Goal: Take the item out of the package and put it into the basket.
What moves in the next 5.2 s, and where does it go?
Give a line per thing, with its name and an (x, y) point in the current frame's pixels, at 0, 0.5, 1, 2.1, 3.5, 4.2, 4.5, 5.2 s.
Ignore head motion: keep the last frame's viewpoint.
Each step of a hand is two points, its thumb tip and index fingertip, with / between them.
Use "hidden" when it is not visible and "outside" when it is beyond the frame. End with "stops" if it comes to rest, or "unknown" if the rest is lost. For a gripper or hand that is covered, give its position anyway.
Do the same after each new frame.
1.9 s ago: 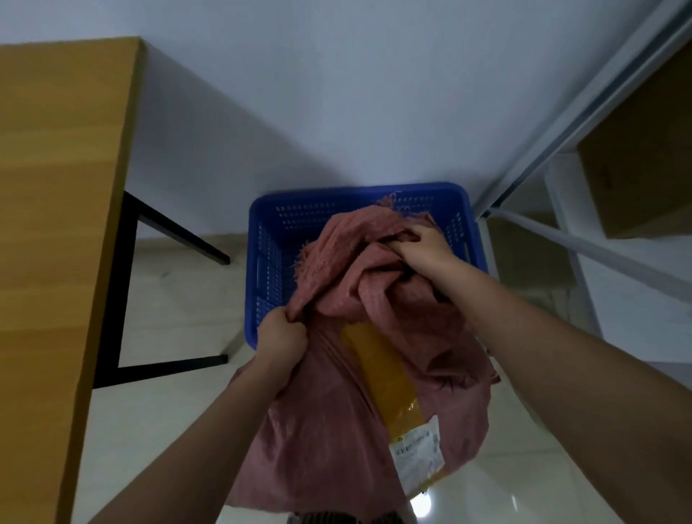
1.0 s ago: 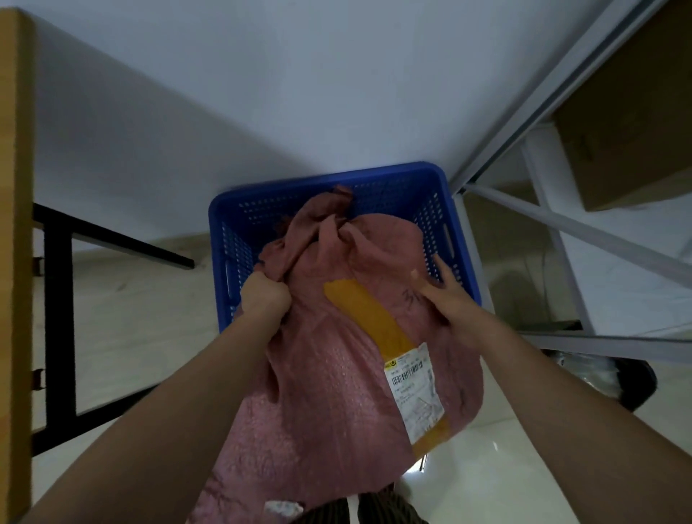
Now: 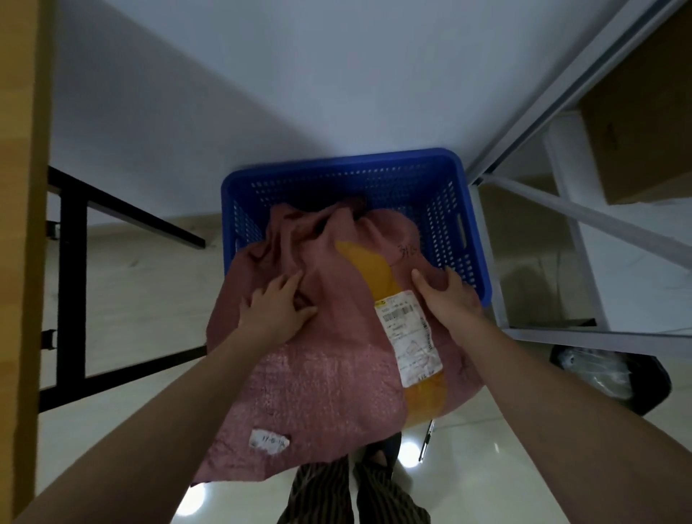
pink woven sack with yellow tape: (337, 344) (342, 342) (339, 321) (330, 301) (348, 153) outside outside outside
left hand: (318, 304)/(301, 265) (273, 275)/(277, 281) (363, 369)/(347, 304) (309, 354)/(315, 317) outside unknown
right hand: (415, 266)/(449, 267) (457, 331)/(453, 354) (483, 322)/(486, 328) (448, 351)/(458, 323) outside unknown

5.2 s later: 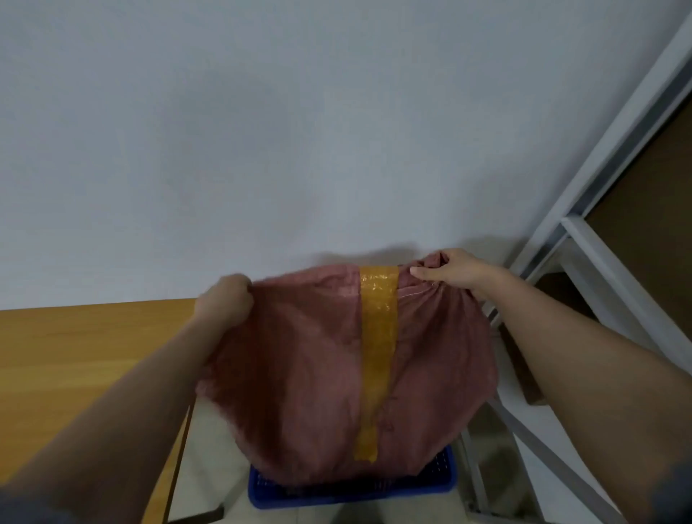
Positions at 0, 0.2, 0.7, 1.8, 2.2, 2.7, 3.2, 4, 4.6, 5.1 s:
pink woven sack with yellow tape: (351, 367) (354, 366) (353, 335) (358, 338) (363, 328) (370, 320) (364, 320) (318, 340) (322, 356) (309, 374)
left hand: (241, 299)/(248, 298) (233, 269)/(241, 270) (219, 211)/(233, 208) (351, 167)/(346, 151) (334, 165)/(324, 121) (327, 168)/(354, 130) (338, 130)/(287, 81) (306, 153)/(307, 162) (328, 181)/(288, 74) (302, 215)/(310, 140)
right hand: (405, 272)/(414, 270) (413, 299)/(407, 273) (414, 186)/(409, 195) (416, 139)/(398, 128) (355, 75)/(344, 91) (356, 156)/(394, 87) (344, 117)/(348, 124) (321, 253)/(271, 75) (342, 210)/(335, 176) (305, 219)/(311, 137)

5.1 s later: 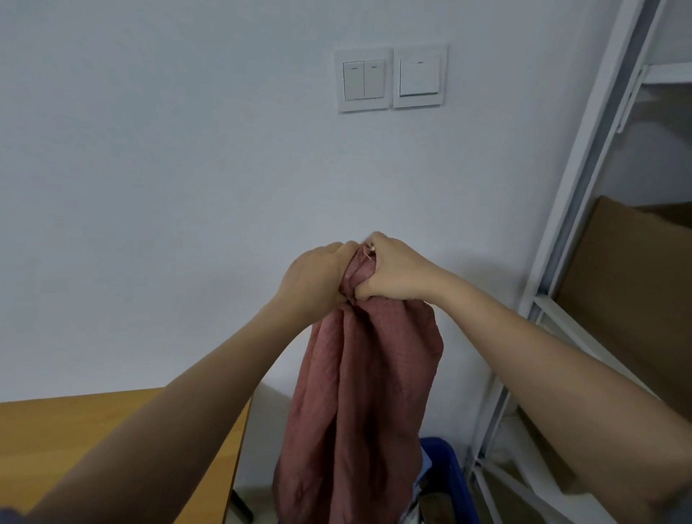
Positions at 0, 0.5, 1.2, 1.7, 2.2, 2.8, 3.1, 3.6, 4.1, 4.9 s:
pink woven sack with yellow tape: (359, 394) (361, 386) (411, 379) (374, 378) (343, 362) (394, 368) (380, 365) (337, 360) (367, 375) (375, 364)
left hand: (351, 294)/(355, 253) (333, 278)/(338, 278) (372, 309)/(365, 231) (357, 276)/(356, 254) (335, 283)/(336, 277) (381, 299)/(364, 226) (354, 298)/(344, 240) (320, 269)/(318, 256) (350, 296)/(348, 292) (365, 277)/(350, 257)
right hand: (356, 293)/(357, 252) (387, 295)/(329, 246) (386, 274)/(377, 248) (388, 285)/(364, 247) (380, 277)/(344, 221) (385, 255)/(385, 249) (388, 270)/(385, 262) (358, 311)/(349, 214) (366, 265)/(353, 231) (383, 278)/(377, 261)

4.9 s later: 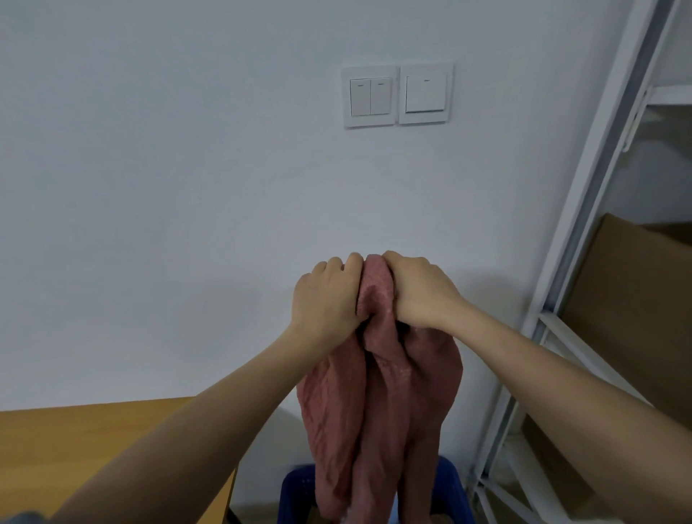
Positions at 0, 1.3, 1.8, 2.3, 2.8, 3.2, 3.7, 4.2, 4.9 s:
pink woven sack with yellow tape: (378, 384) (368, 376) (369, 363) (369, 389) (354, 377) (339, 366) (369, 404) (373, 388) (362, 372)
left hand: (370, 293)/(354, 272) (347, 276)/(350, 275) (359, 293)/(359, 268) (375, 334)/(362, 247) (346, 305)/(369, 270) (320, 313)/(329, 298) (347, 341)/(339, 321) (365, 349)/(370, 256) (336, 300)/(348, 273)
right hand: (388, 295)/(382, 277) (373, 298)/(340, 247) (395, 301)/(376, 273) (378, 302)/(381, 285) (374, 336)/(366, 311) (359, 351)/(353, 263) (380, 326)/(364, 277) (393, 310)/(383, 273) (386, 314)/(384, 257)

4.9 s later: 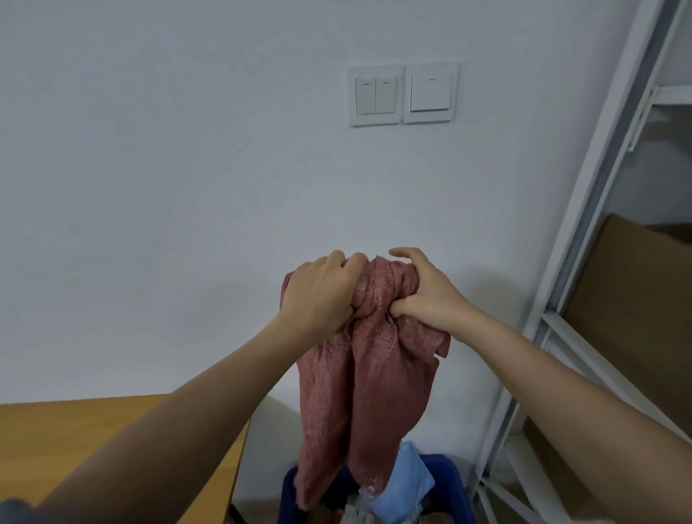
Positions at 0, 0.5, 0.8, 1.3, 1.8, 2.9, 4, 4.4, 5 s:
pink woven sack with yellow tape: (365, 367) (370, 382) (367, 360) (368, 375) (358, 377) (376, 359) (371, 361) (364, 336) (376, 345)
left hand: (340, 297)/(352, 270) (366, 304)/(349, 285) (367, 319)/(348, 304) (356, 344)/(379, 253) (348, 313)/(354, 263) (358, 326)/(357, 269) (333, 320)/(320, 305) (345, 333)/(343, 327) (377, 362)/(373, 265)
right hand: (390, 310)/(387, 254) (366, 337)/(372, 253) (374, 316)/(371, 270) (383, 312)/(380, 264) (374, 324)/(370, 261) (384, 327)/(375, 284) (359, 361)/(354, 262) (388, 327)/(365, 270) (393, 321)/(393, 294)

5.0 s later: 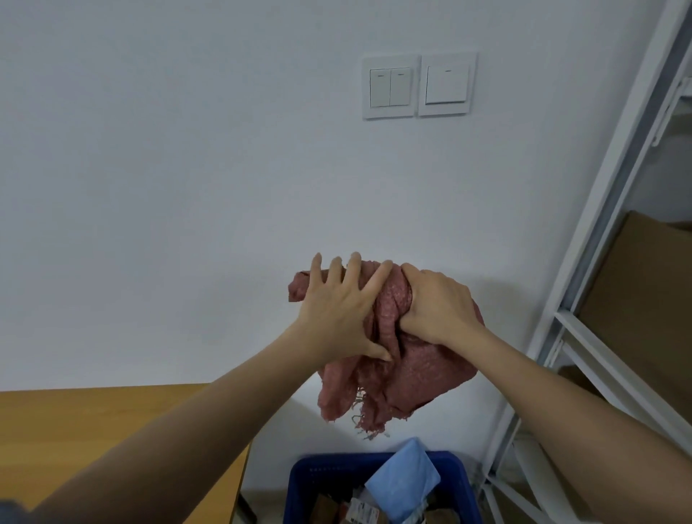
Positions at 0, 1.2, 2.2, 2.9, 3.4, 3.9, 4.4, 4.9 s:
pink woven sack with yellow tape: (387, 340) (373, 320) (389, 323) (379, 319) (370, 329) (408, 340) (425, 382) outside
left hand: (389, 357)/(386, 260) (359, 319)/(364, 313) (381, 339)/(390, 261) (382, 311)/(361, 283) (400, 318)/(378, 297) (406, 368)/(408, 295) (425, 389)/(415, 343) outside/(453, 496)
right hand: (405, 316)/(405, 289) (397, 306)/(377, 255) (414, 311)/(398, 277) (382, 364)/(388, 254) (394, 337)/(390, 280) (419, 359)/(412, 311) (449, 412)/(438, 335) outside/(457, 479)

